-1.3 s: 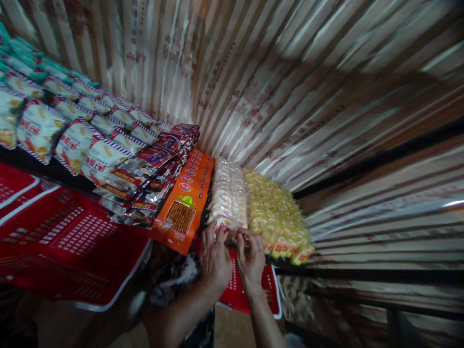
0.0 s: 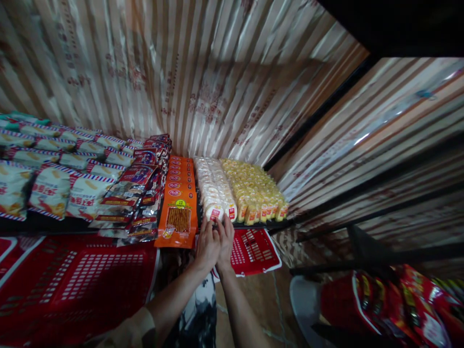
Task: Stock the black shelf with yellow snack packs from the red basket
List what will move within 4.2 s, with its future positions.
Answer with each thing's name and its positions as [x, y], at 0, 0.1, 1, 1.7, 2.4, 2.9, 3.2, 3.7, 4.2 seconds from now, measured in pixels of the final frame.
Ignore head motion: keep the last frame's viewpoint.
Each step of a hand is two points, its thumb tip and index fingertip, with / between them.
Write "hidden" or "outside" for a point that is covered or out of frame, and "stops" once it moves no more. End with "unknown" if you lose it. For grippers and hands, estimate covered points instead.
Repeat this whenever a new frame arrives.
left hand: [213, 231]/[216, 217] [213, 232]/[215, 222] [206, 235]/[215, 224] [186, 239]/[186, 219] [183, 233]/[182, 217] [183, 232]/[182, 214] stops
right hand: [216, 231]/[217, 219] [220, 230]/[224, 216] [223, 218]/[229, 208] [186, 208]/[186, 198] [184, 209]/[184, 199] [180, 197]/[180, 191] [172, 186]/[173, 177] stops

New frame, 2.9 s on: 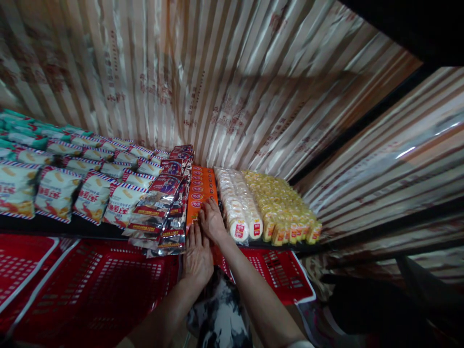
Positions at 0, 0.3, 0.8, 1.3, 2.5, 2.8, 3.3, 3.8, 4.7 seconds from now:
orange snack pack: [202, 209] [203, 209] [202, 209] [203, 208] [203, 209] [204, 210] [199, 211] [191, 213] [182, 206]
stack of dark red foil snack packs: [165, 202] [165, 202] [165, 202] [165, 202] [165, 202] [165, 202] [165, 202] [170, 200] [141, 194]
left hand: [206, 248]/[205, 229] [206, 249]/[205, 228] [205, 251]/[205, 228] [204, 249]/[205, 228] [209, 246]/[207, 227] [206, 242]/[206, 227] [182, 254]/[194, 238] [147, 230]/[152, 207] [128, 279]/[147, 243]
right hand: [203, 210]/[203, 203] [194, 198]/[195, 188] [193, 197]/[194, 189] [193, 197]/[194, 189] [195, 196]/[195, 188] [195, 193]/[195, 191] [197, 181]/[196, 177] [175, 183]/[180, 192] [178, 216]/[182, 212]

